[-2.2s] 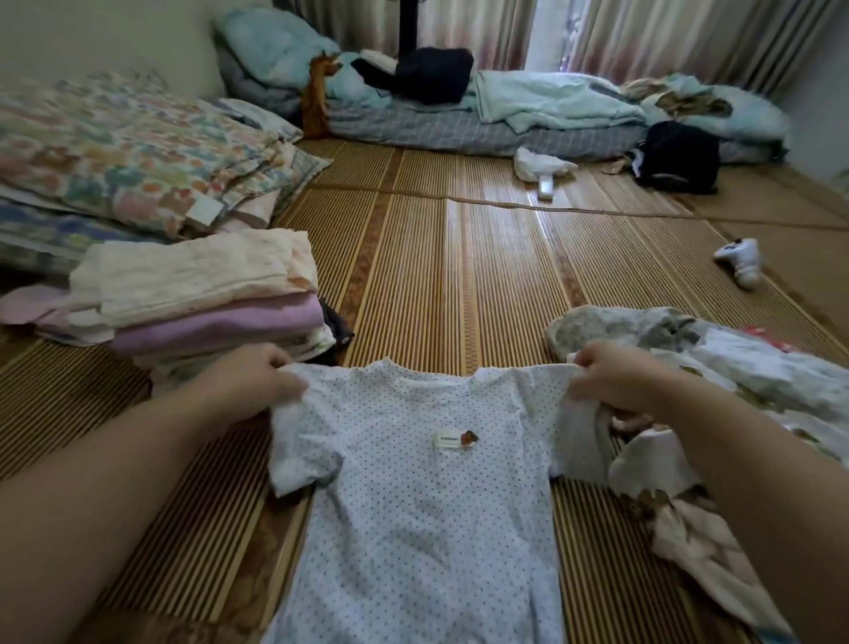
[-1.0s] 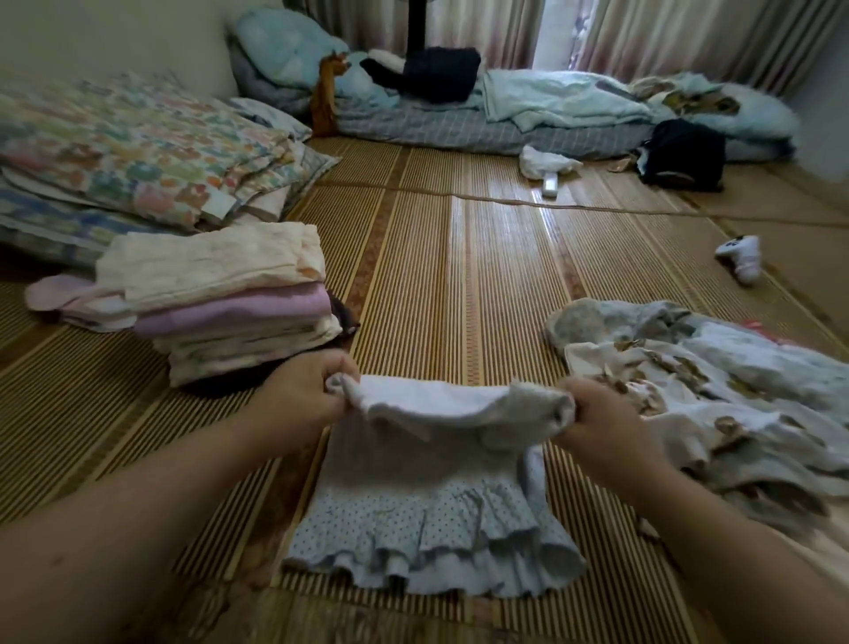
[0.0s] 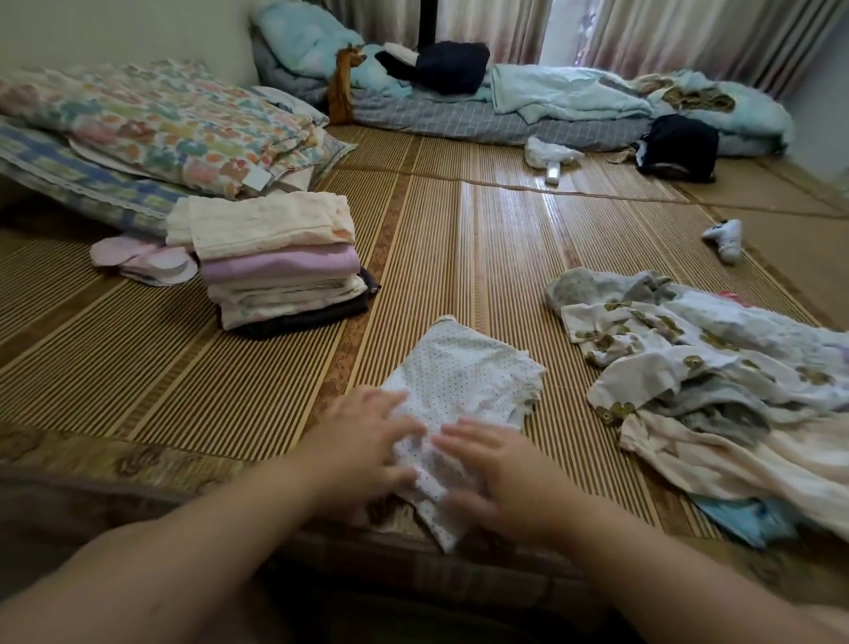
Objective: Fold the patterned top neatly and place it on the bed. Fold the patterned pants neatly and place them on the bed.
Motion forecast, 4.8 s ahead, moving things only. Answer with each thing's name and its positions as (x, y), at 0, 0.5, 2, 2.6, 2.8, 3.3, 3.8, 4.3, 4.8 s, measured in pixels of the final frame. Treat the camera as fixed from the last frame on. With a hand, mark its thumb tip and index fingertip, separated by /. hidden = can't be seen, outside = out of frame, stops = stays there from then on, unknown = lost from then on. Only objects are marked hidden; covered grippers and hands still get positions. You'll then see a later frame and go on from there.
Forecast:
white polka-dot top: (458, 405) (440, 447) (437, 367) (276, 225) (281, 241) (295, 221) (273, 219) stops
grey patterned pants: (617, 288) (617, 288) (617, 288) (617, 288) (617, 288) (617, 288) (617, 288) (671, 408) (710, 248)
left hand: (426, 472)/(438, 422) (361, 599)/(405, 487) (372, 359)/(388, 356) (245, 210)/(228, 184) (258, 232)/(241, 208) (274, 229)/(249, 183) (621, 432)/(640, 358) (713, 405)/(718, 372) outside
right hand: (434, 493)/(421, 427) (451, 565)/(428, 512) (454, 323)/(468, 322) (277, 186)/(291, 152) (289, 223)/(300, 205) (302, 194)/(321, 156) (673, 414)/(693, 359) (772, 431)/(773, 408) (688, 328)/(725, 304)

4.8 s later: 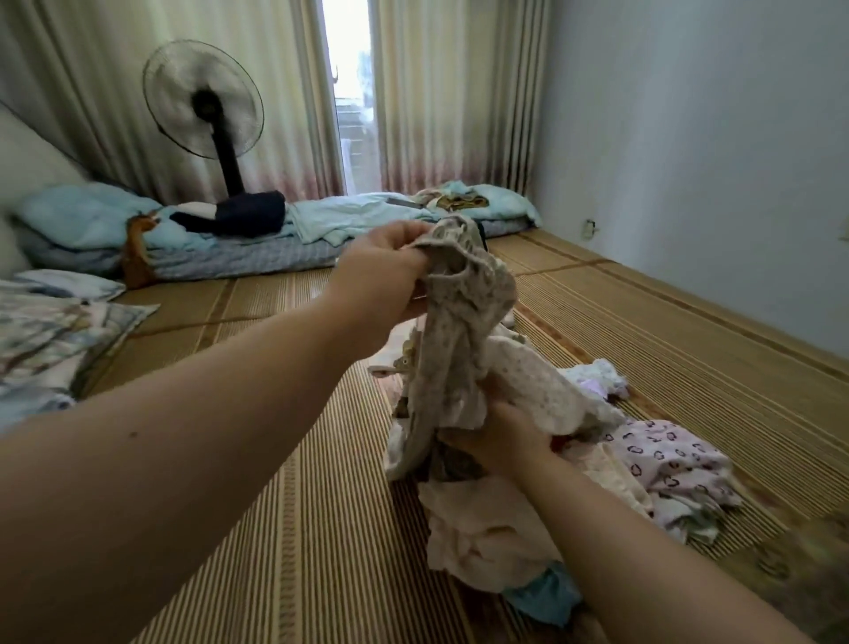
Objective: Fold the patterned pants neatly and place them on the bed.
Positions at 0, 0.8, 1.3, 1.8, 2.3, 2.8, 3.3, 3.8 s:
grey patterned pants: (458, 339) (450, 317) (420, 363) (324, 396) (101, 324) (189, 321) (130, 326) (251, 369)
left hand: (442, 249)/(453, 241) (387, 343)/(378, 299) (272, 295)/(294, 294) (96, 199)/(140, 194) outside outside outside outside/(12, 65)
right hand: (439, 428)/(471, 389) (430, 189)/(404, 221) (370, 241)/(368, 270) (222, 296)/(235, 296) outside outside outside outside/(31, 137)

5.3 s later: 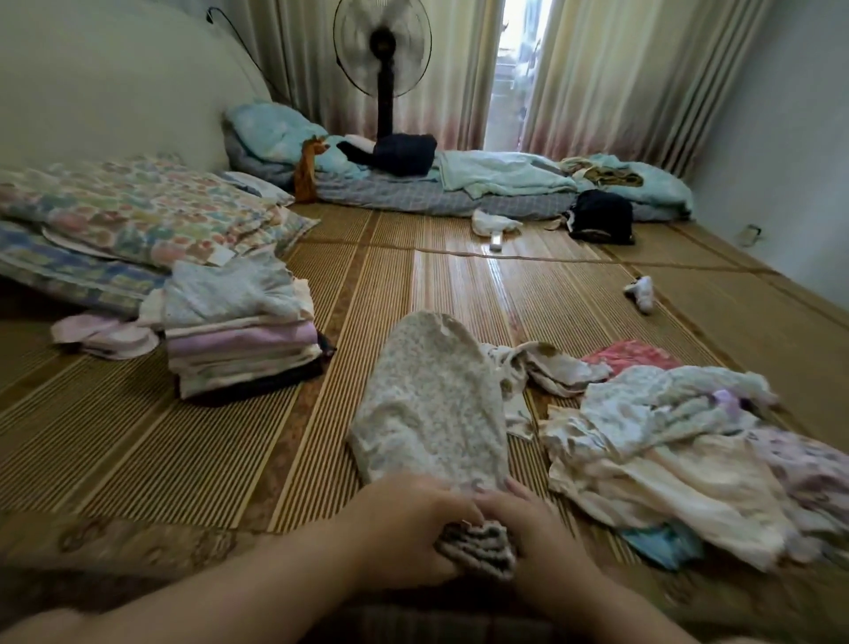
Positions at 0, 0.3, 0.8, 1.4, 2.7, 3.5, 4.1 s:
grey patterned pants: (431, 412) (431, 412) (433, 432) (430, 413) (410, 443) (404, 433) (206, 237)
left hand: (468, 560)/(498, 508) (414, 541)/(431, 501) (382, 448)/(380, 428) (372, 478)/(398, 481) (419, 461)/(405, 416) (381, 456)/(399, 416) (192, 249)/(179, 213)
right hand: (462, 558)/(451, 496) (475, 511)/(451, 496) (476, 463)/(499, 418) (482, 485)/(478, 486) (424, 451)/(439, 413) (441, 437)/(461, 412) (249, 241)/(295, 193)

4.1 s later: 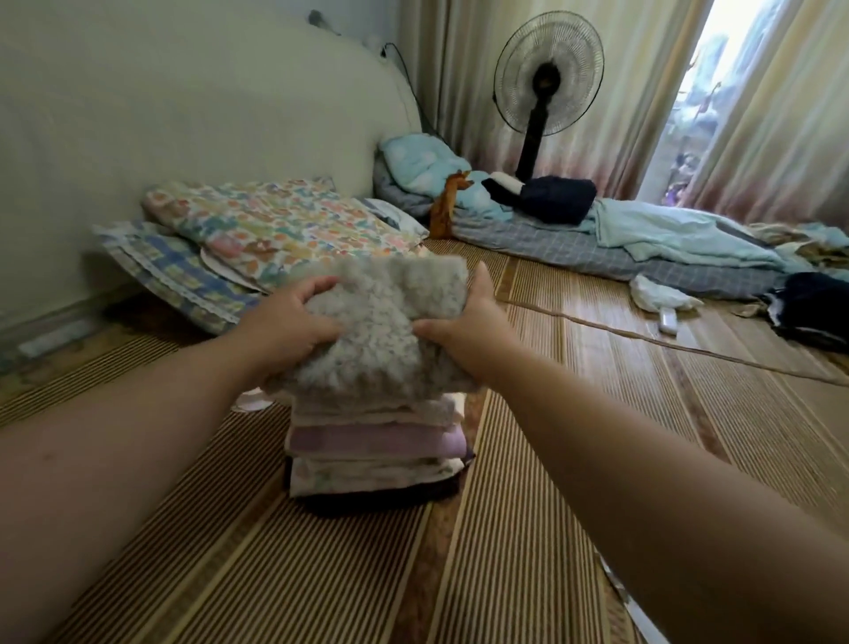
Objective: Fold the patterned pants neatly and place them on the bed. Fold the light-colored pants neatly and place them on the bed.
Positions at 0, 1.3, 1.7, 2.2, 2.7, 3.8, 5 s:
grey patterned pants: (378, 329) (365, 348) stops
left hand: (344, 318)/(339, 268) outside outside outside outside (712, 396)/(706, 440) outside
right hand: (415, 319)/(478, 259) outside outside outside unknown

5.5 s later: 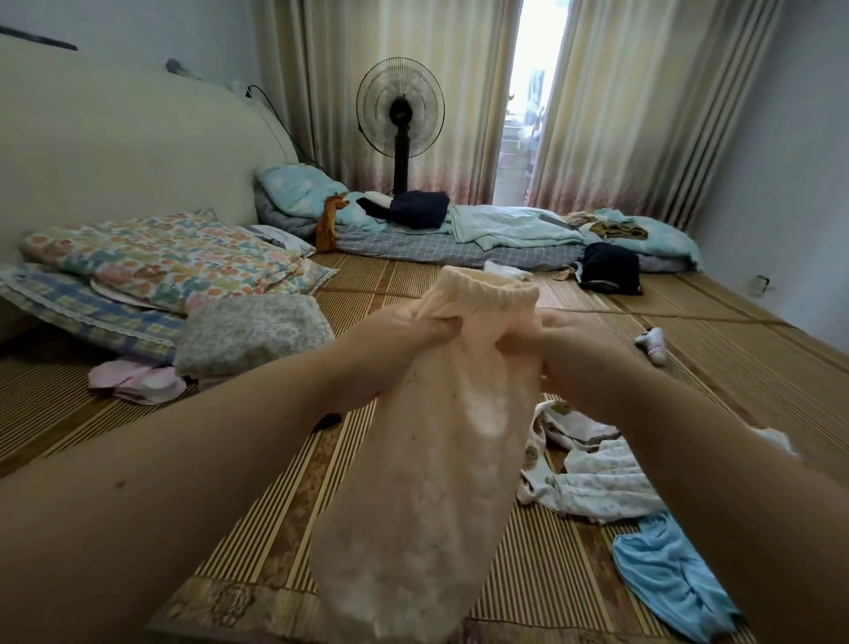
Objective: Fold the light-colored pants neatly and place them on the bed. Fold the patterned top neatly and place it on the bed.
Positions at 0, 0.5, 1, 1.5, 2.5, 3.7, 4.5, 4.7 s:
light peach pants: (431, 458) (416, 515) (406, 508) (409, 489) (387, 425) (410, 368) stops
white teddy-bear print top: (557, 432) (557, 432) (557, 432) (557, 432) (557, 432) (534, 426) (532, 520) (527, 513)
left hand: (460, 319)/(467, 321) (388, 467)/(391, 445) (371, 491)/(386, 431) (368, 420)/(361, 407) (376, 464)/(398, 436) (540, 533)/(516, 454) (461, 418)/(461, 421) (460, 386)/(438, 389)
right hand: (492, 341)/(484, 342) (453, 444)/(442, 432) (456, 482)/(451, 431) (473, 439)/(462, 423) (413, 457)/(400, 439) (542, 422)/(532, 428) (557, 402)/(558, 427) (550, 405)/(569, 393)

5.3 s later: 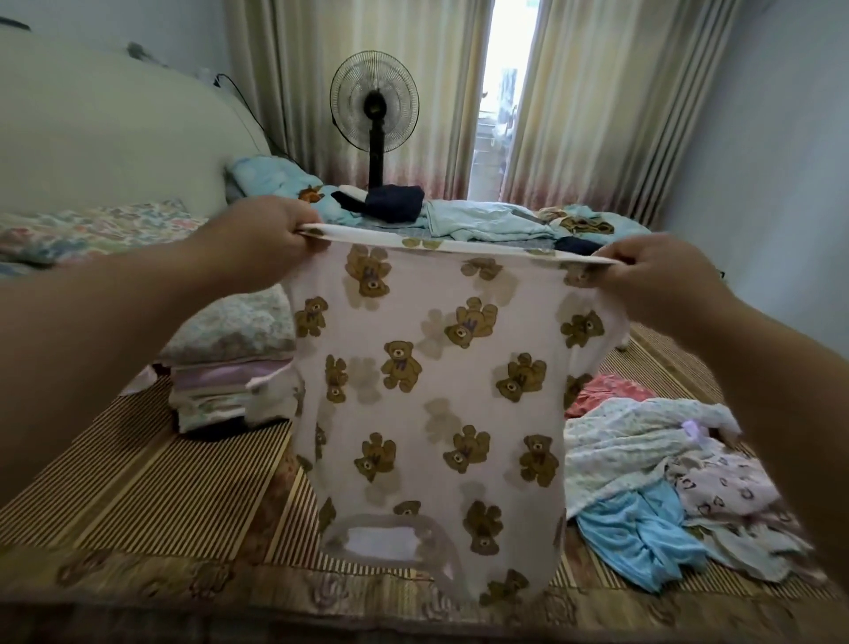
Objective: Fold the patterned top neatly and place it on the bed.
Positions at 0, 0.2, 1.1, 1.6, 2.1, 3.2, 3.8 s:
white teddy-bear print top: (438, 398) (435, 390) (418, 476) (420, 491) (420, 513) stops
left hand: (319, 234)/(318, 257) (320, 225)/(321, 243) (368, 381)/(361, 393) (351, 406)/(333, 390) (275, 511)/(247, 519) outside/(371, 550) (339, 634)/(377, 545)
right hand: (579, 264)/(576, 276) (578, 260)/(572, 268) (495, 396)/(501, 398) (508, 397)/(511, 396) (559, 542)/(584, 551) (499, 607)/(505, 527) (505, 594)/(499, 524)

